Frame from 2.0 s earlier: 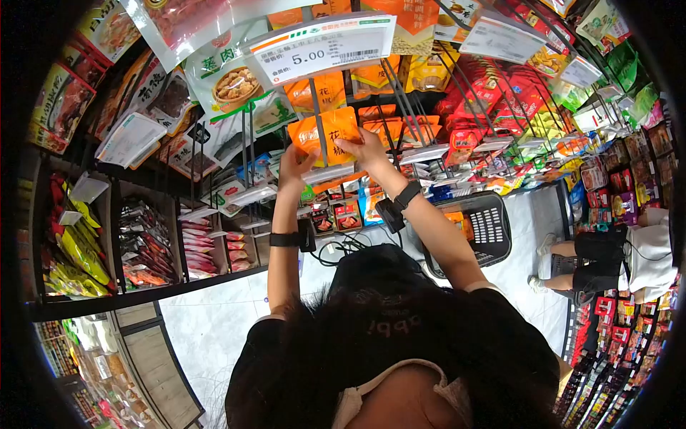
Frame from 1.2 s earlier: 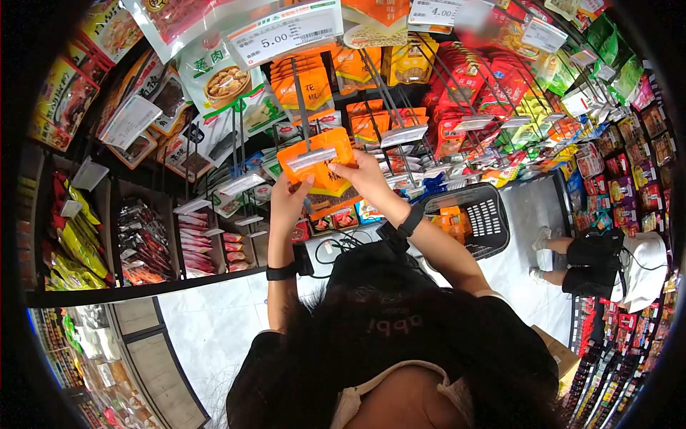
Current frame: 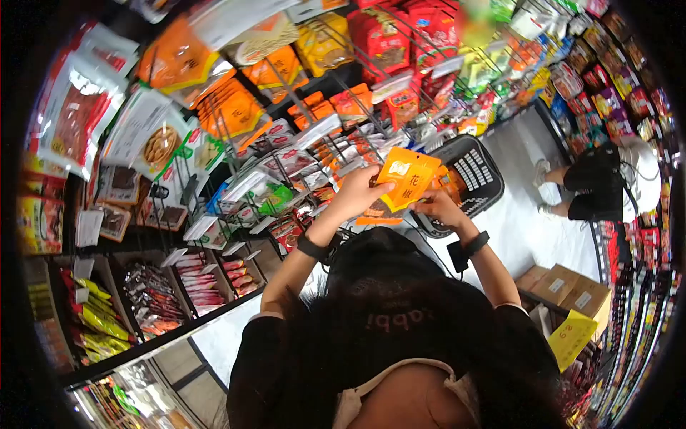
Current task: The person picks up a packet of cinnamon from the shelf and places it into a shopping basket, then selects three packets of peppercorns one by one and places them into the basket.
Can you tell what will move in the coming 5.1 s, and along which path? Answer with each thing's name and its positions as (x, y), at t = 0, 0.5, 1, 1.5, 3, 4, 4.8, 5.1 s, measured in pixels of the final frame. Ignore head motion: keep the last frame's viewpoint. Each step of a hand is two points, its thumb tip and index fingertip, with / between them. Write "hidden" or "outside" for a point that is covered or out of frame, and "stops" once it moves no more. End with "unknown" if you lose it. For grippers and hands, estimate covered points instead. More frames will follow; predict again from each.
orange peppercorn packet: (399, 184) (456, 188) (466, 201) (461, 216) hidden hidden hidden hidden
left hand: (392, 186)/(385, 178) (456, 184)/(454, 182) (468, 202)/(467, 202) (461, 204)/(460, 203) (354, 207)/(356, 199) (253, 302)/(254, 294) (254, 290)/(254, 283) (258, 249)/(261, 243)
right hand: (412, 208)/(408, 201) (467, 208)/(463, 210) (469, 212)/(469, 217) (464, 223)/(468, 226) (513, 218)/(508, 216) (367, 172)/(365, 171) (335, 155)/(331, 157) (318, 140)/(315, 145)

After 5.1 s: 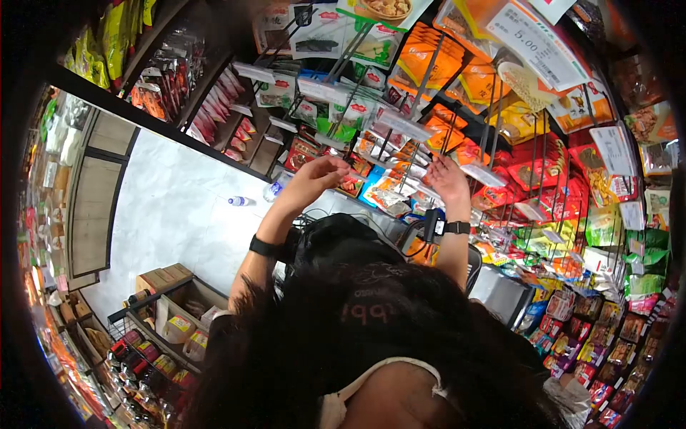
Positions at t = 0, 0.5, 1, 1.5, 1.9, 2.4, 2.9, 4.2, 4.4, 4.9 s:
orange peppercorn packet: (427, 64) (427, 64) (427, 64) (420, 79) (411, 98) (386, 135) (373, 181) (413, 262) (431, 262) (433, 282)
left hand: (344, 172)/(347, 169) (385, 109)/(386, 87) (387, 92)/(392, 68) (408, 104)/(399, 98) (388, 118)/(384, 111) (364, 150)/(362, 141) (347, 203)/(348, 190) (428, 293)/(436, 280) (454, 298)/(447, 291) (462, 303)/(455, 301)
right hand: (447, 158)/(441, 157) (452, 112)/(440, 106) (442, 99)/(439, 97) (436, 110)/(446, 115) (420, 127)/(422, 123) (395, 163)/(393, 156) (383, 211)/(384, 201) (445, 310)/(449, 298) (456, 315)/(455, 306) (470, 319)/(466, 316)

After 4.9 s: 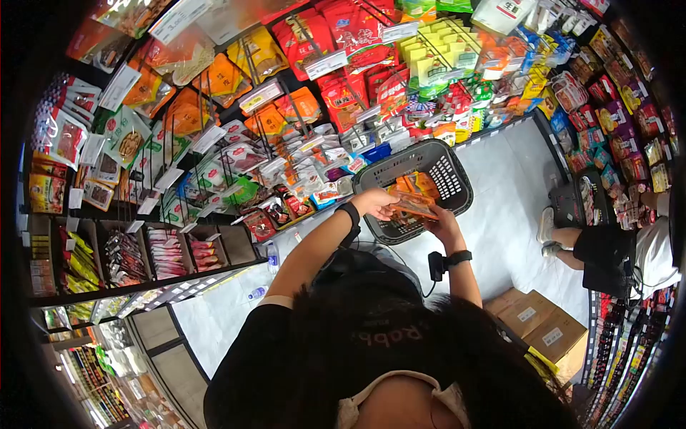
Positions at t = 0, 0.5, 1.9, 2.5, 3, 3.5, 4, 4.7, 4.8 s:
orange peppercorn packet: (414, 205) (408, 181) (408, 181) (408, 181) hidden hidden hidden hidden hidden
orange peppercorn packet: (190, 115) (190, 115) (190, 115) (190, 115) (190, 115) (190, 115) (189, 121) (176, 142) (173, 144)
left hand: (401, 199)/(396, 204) (363, 184)/(364, 189) (345, 276)/(343, 269) (334, 275)/(335, 266) (239, 213)/(245, 208) (172, 164)/(174, 162) (175, 148)/(180, 140) (173, 154)/(180, 146) (174, 169)/(170, 156)
right hand: (432, 204)/(425, 205) (438, 198)/(437, 203) (351, 285)/(344, 276) (344, 280)/(336, 276) (279, 211)/(280, 204) (223, 133)/(223, 137) (201, 122)/(209, 114) (178, 151)/(179, 145) (180, 148)/(182, 146)

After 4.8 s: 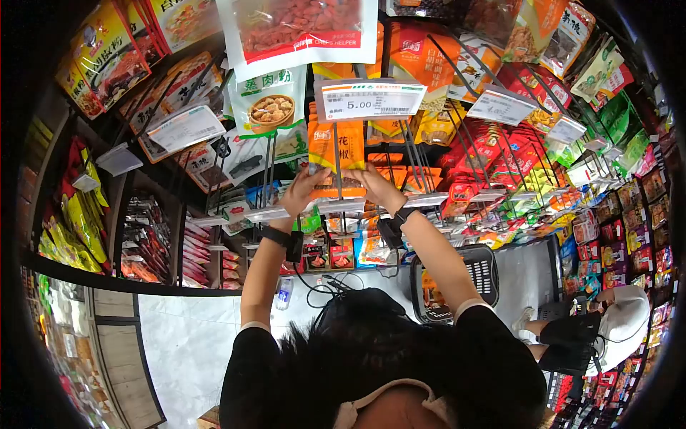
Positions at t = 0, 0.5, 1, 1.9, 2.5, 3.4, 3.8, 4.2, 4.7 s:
orange peppercorn packet: (337, 157) (341, 196) (342, 229) (392, 275) (474, 274) (484, 288) (480, 284) (480, 284) hidden
left hand: (327, 189)/(329, 170) (331, 216)/(333, 208) (333, 254)/(336, 252) (387, 287)/(382, 279) (476, 294)/(468, 293) (493, 283)/(491, 285) (495, 289)/(492, 291) (489, 276)/(491, 277) (437, 280)/(435, 275)
right hand: (347, 170)/(342, 166) (350, 217)/(344, 209) (351, 255)/(347, 246) (414, 287)/(412, 275) (492, 295)/(491, 288) (505, 292)/(501, 295) (489, 304)/(485, 307) (496, 300)/(491, 302) (486, 287)/(481, 283)

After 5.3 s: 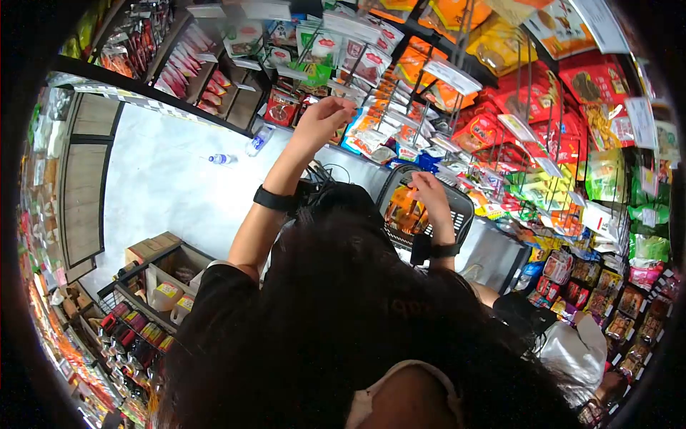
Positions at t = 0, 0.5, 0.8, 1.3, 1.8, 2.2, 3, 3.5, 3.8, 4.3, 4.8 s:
orange peppercorn packet: outside outside outside outside outside outside outside (358, 34) (345, 44) (339, 58) (341, 78)
left hand: (348, 110)/(352, 108) (282, 79)/(288, 77) (270, 69)/(278, 70) (283, 61)/(290, 62) (330, 34)/(334, 29) (359, 3)/outside (361, 2)/(361, 6) (333, 42)/(338, 39) (325, 51)/(326, 52) (314, 66)/(316, 65) (315, 83)/(317, 80)
right hand: (416, 175)/(413, 175) (379, 134)/(379, 133) (389, 129)/(390, 129) (389, 114)/(388, 116) (399, 58)/(399, 59) (405, 17)/(407, 20) (394, 12)/(396, 7) (371, 49)/(379, 39) (362, 63)/(369, 52) (353, 77)/(360, 65) (356, 98)/(362, 89)

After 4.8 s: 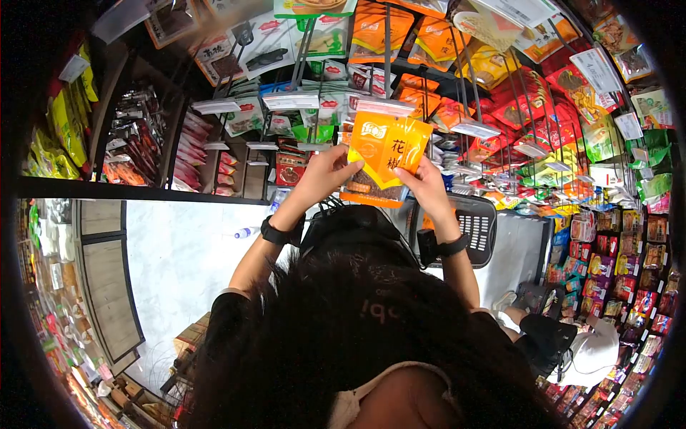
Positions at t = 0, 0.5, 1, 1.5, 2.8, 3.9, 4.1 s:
orange peppercorn packet: (384, 157) (411, 181) (450, 211) (491, 232) (431, 246) (432, 224) (432, 224)
left hand: (359, 165)/(356, 159) (399, 183)/(393, 176) (457, 220)/(453, 214) (509, 236)/(508, 230) (465, 246)/(460, 248) (477, 244)/(471, 243) (481, 218)/(478, 215)
right hand: (398, 170)/(399, 158) (431, 198)/(433, 190) (479, 230)/(480, 221) (523, 253)/(520, 250) (466, 260)/(465, 263) (469, 262)/(466, 264) (472, 265)/(469, 266)

